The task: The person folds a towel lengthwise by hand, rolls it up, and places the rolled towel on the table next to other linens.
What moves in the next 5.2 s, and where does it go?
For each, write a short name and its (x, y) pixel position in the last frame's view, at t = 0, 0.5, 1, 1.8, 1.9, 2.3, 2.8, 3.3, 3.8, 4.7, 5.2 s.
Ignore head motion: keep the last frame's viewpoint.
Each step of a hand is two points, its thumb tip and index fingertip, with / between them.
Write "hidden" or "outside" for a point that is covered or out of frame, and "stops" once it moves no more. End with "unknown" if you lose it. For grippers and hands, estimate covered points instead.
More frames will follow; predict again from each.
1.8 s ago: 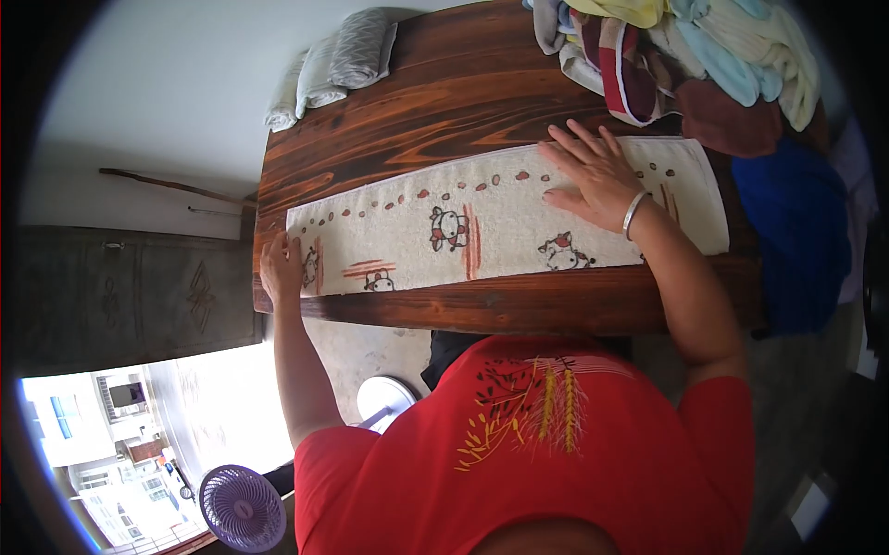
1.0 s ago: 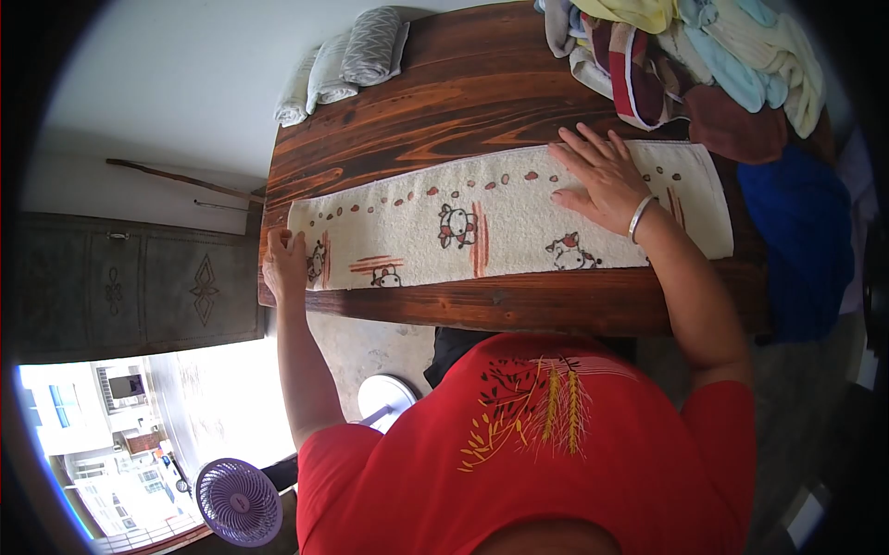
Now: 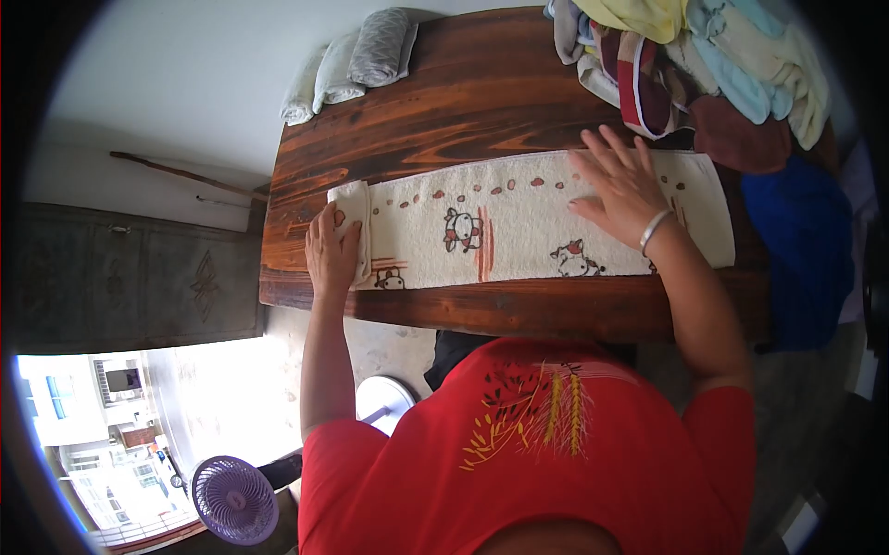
cream cow-print towel: (507, 221) (500, 217) (454, 152) (453, 144) (435, 136) (439, 127) (432, 136) (490, 159) (503, 180) stops
left hand: (354, 225)/(334, 204) (347, 245)/(332, 226) (363, 305)/(344, 284) (378, 275)/(372, 252) (378, 275)/(373, 252) (379, 271)/(370, 250) (403, 257)/(384, 228) (529, 344)/(503, 276) (495, 345)/(504, 288) (476, 326)/(482, 288) (456, 312)/(467, 275)
right hand: (579, 201)/(576, 149) (611, 168)/(610, 157) (479, 64)/(479, 43) (507, 103)/(497, 79) (508, 79)/(493, 62) (504, 41)/(485, 35) (437, 183)/(419, 150) (509, 133)/(512, 116) (504, 145)/(493, 118) (546, 315)/(533, 296) (547, 307)/(522, 280)

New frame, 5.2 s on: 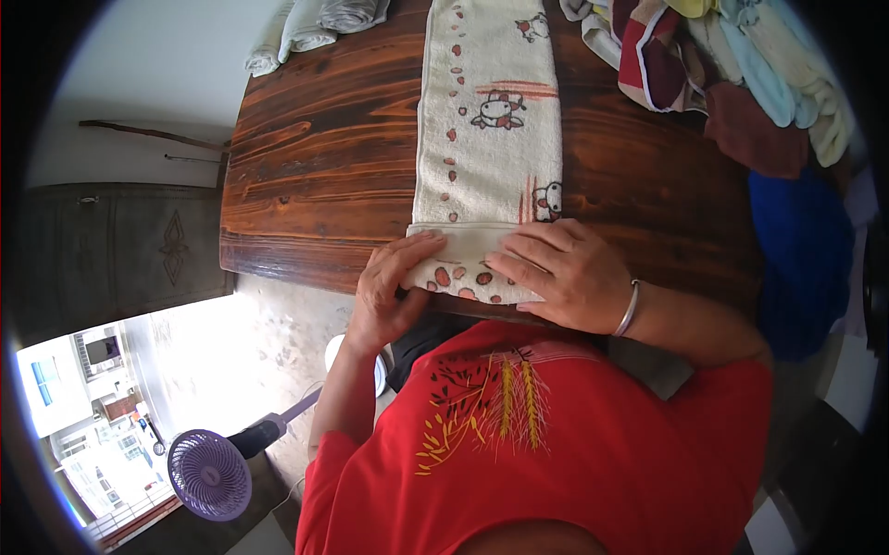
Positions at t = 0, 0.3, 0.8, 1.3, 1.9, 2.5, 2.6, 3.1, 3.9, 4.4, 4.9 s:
cream cow-print towel: (490, 139) (492, 139) (495, 129) (494, 125) (495, 119) (488, 85) (487, 83) (482, 85) (499, 122) (495, 128) (501, 138)
left hand: (423, 286)/(436, 246) (427, 266)/(426, 247) (425, 203)/(411, 184) (422, 193)/(410, 173) (441, 225)/(443, 169) (422, 135)/(409, 116) (429, 127)/(415, 110) (429, 130)/(412, 108) (450, 198)/(426, 137) (431, 174)/(421, 159) (436, 164)/(416, 137)
right hand: (525, 289)/(499, 258) (531, 272)/(498, 247) (536, 228)/(527, 180) (542, 215)/(524, 188) (552, 221)/(536, 187) (545, 139)/(537, 108) (543, 129)/(537, 93) (536, 134)/(528, 104) (565, 192)/(541, 152) (565, 167)/(557, 128) (567, 164)/(564, 139)

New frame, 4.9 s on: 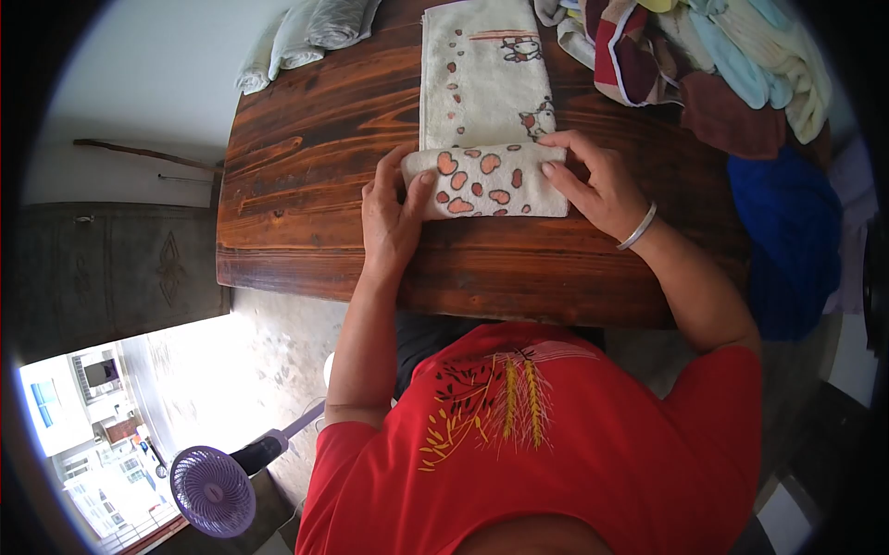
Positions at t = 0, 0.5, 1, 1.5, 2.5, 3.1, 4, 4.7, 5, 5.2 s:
cream cow-print towel: (486, 147) (487, 149) (491, 147) (490, 153) (482, 157) (492, 169) (490, 174) (493, 173) (494, 171) (495, 165)
left hand: (425, 176)/(405, 151) (414, 172)/(394, 146) (469, 221)/(418, 139) (440, 204)/(419, 157) (430, 176)/(412, 156) (465, 224)/(407, 149) (448, 192)/(436, 178) (476, 220)/(429, 152) (472, 213)/(423, 153) (448, 197)/(401, 160)
right hand: (550, 169)/(546, 145) (545, 189)/(540, 165) (547, 204)/(534, 153) (548, 172)/(545, 142) (543, 209)/(526, 159) (546, 192)/(539, 154) (542, 185)/(540, 136) (543, 198)/(535, 165) (540, 217)/(523, 156) (541, 210)/(531, 146)

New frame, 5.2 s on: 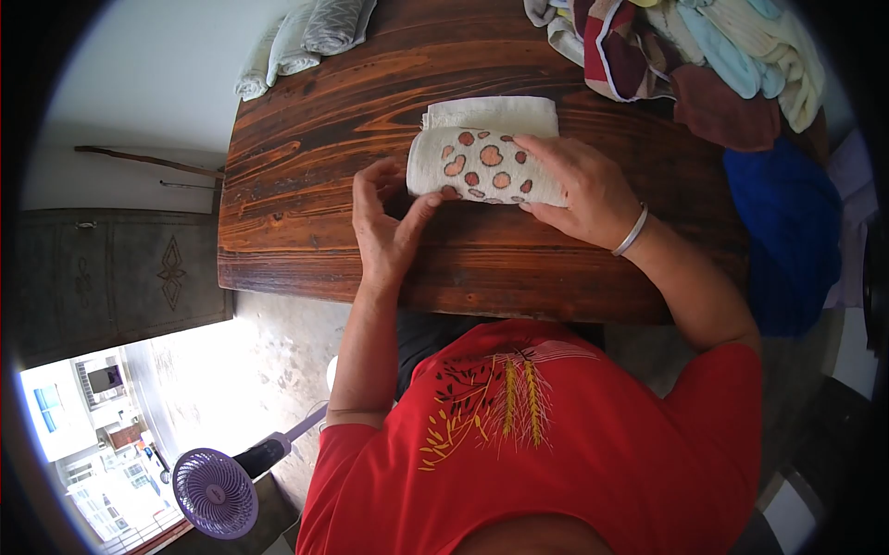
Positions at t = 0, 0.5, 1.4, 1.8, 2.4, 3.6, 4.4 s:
cream cow-print towel: (485, 161) (513, 103) (545, 160) (554, 171) (563, 170) (552, 173) (545, 195)
left hand: (439, 194)/(394, 159) (459, 146)/(449, 125) (535, 212)/(501, 94) (533, 221)/(521, 104) (543, 235)/(536, 126) (557, 210)/(557, 159) (545, 193)/(559, 163)
right hand: (532, 204)/(519, 140) (558, 132)/(550, 99) (530, 209)/(519, 133) (540, 225)/(525, 152) (549, 179)/(529, 101) (607, 126)/(546, 83) (578, 180)/(513, 147)

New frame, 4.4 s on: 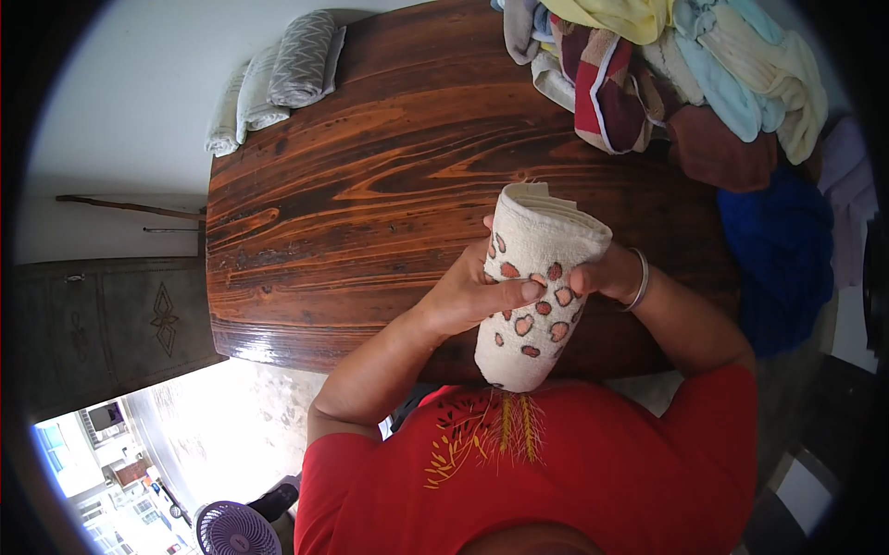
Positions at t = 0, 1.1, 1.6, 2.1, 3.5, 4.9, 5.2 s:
cream cow-print towel: (538, 287) (556, 229) (548, 208) (496, 181) (479, 200) (500, 251) (526, 280)
left hand: (538, 291)/(551, 246) (551, 305)/(528, 204) (523, 281)/(504, 184) (413, 172)/(411, 147) (467, 260)/(495, 183) (449, 199)/(449, 163) (502, 230)/(494, 192)
right hand: (572, 279)/(502, 227) (584, 200)/(541, 179) (601, 178)/(561, 145) (580, 202)/(556, 124) (541, 244)/(525, 181) (515, 309)/(498, 228) (531, 289)/(501, 226)

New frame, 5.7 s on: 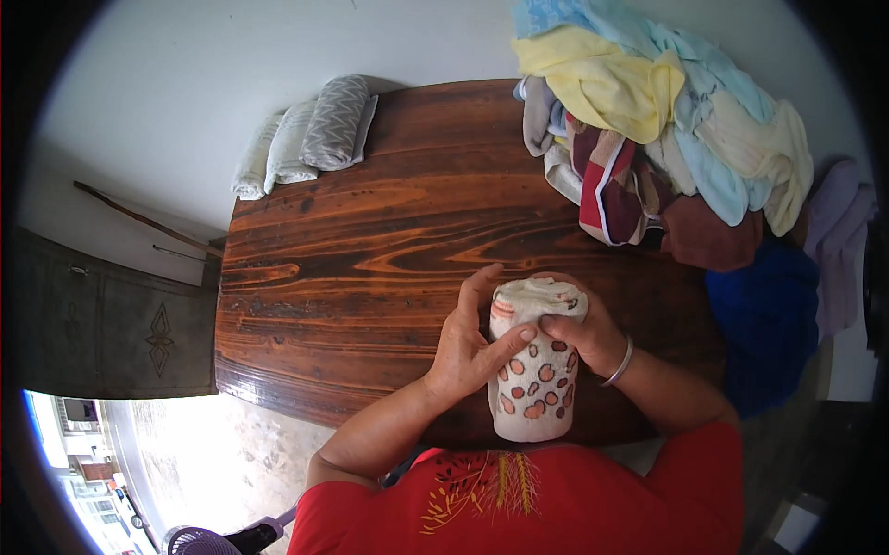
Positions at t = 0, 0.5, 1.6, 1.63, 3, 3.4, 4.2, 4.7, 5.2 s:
cream cow-print towel: (535, 361) (536, 341) (531, 320) (528, 320) (446, 278) (473, 262) (471, 252) (248, 148) (230, 127)
left hand: (531, 331)/(496, 267) (539, 346)/(510, 272) (528, 327)/(515, 283) (525, 322)/(512, 282) (404, 258)/(420, 231) (418, 261)/(395, 225) (424, 269)/(436, 233) (223, 172)/(238, 162) (212, 141)/(223, 140)
right hand: (543, 323)/(531, 278) (554, 308)/(541, 262) (549, 279)/(534, 246) (550, 279)/(536, 244) (466, 376)/(465, 291) (516, 318)/(510, 244) (564, 251)/(544, 230) (399, 346)/(393, 330) (398, 326)/(392, 314)

